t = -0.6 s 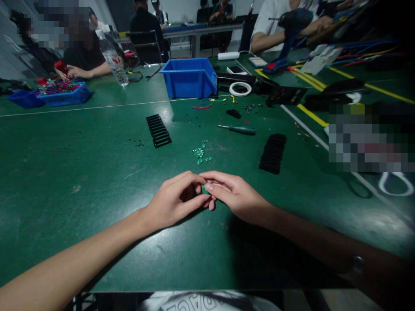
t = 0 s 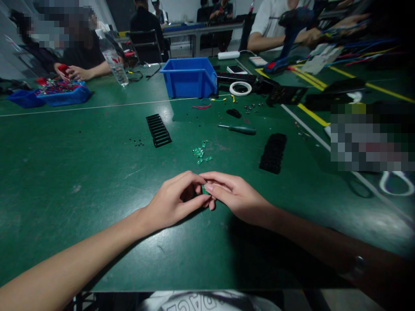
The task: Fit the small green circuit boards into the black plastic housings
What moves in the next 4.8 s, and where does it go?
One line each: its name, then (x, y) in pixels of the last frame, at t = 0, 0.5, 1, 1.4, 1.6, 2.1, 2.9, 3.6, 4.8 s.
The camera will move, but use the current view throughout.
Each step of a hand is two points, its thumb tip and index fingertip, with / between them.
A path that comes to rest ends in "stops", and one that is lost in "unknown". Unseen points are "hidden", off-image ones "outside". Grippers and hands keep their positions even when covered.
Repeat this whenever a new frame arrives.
left hand: (207, 199)/(207, 188) (208, 198)/(206, 188) (208, 198)/(206, 187) (204, 192)/(206, 183) (202, 186)/(203, 181) (208, 188)/(198, 185) (206, 188)/(202, 182) (206, 189)/(199, 183) (201, 178)/(200, 185)
right hand: (204, 186)/(195, 184) (204, 187)/(193, 183) (204, 185)/(194, 178) (203, 185)/(193, 177) (203, 185)/(192, 176) (207, 184)/(197, 176) (204, 200)/(197, 180) (206, 197)/(202, 186) (206, 196)/(207, 186)

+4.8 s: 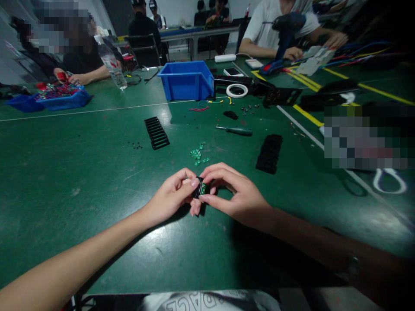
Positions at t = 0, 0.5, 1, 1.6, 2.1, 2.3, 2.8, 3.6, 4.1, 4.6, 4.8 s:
left hand: (198, 180)/(197, 187) (199, 180)/(198, 184) (200, 180)/(199, 182) (200, 181)/(203, 173) (201, 184)/(204, 174) (202, 183)/(205, 174) (202, 186)/(206, 174) (201, 189)/(207, 175) (201, 190)/(206, 177) (203, 184)/(207, 179) (203, 186)/(208, 180)
right hand: (202, 197)/(203, 187) (204, 193)/(204, 185) (205, 191)/(204, 183) (205, 188)/(203, 179) (205, 188)/(203, 181) (205, 189)/(202, 181) (204, 189)/(202, 181) (205, 191)/(202, 184) stops

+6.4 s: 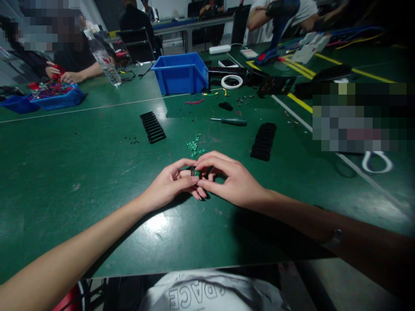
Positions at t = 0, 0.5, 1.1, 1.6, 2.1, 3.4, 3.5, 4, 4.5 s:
left hand: (199, 179)/(203, 169) (199, 178)/(203, 169) (199, 177)/(204, 170) (199, 177)/(204, 170) (200, 180)/(206, 172) (200, 183)/(211, 181) stops

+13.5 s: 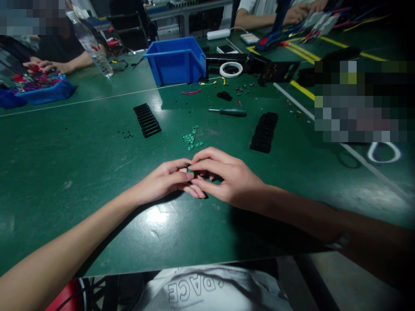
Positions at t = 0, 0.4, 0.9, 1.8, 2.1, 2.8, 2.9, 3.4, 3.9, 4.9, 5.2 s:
black plastic housing: (188, 168) (188, 168) (188, 168) (188, 169) (188, 169) (187, 168) (187, 168) (188, 170) (192, 172) (193, 177) (194, 180)
left hand: (196, 176)/(203, 172) (196, 177)/(204, 172) (196, 176)/(204, 173) (195, 177)/(204, 174) (195, 177)/(202, 174) (195, 177)/(201, 175) (195, 176)/(201, 176) (196, 178)/(201, 176) (202, 180)/(206, 186) (203, 186)/(208, 192) (204, 188)/(209, 195)
right hand: (198, 180)/(189, 174) (199, 179)/(189, 174) (199, 179)/(188, 174) (197, 180)/(188, 176) (196, 181)/(188, 176) (197, 181)/(188, 177) (197, 182)/(188, 177) (196, 182)/(189, 178) (197, 171)/(195, 173) (192, 180)/(187, 173) (193, 183)/(187, 174)

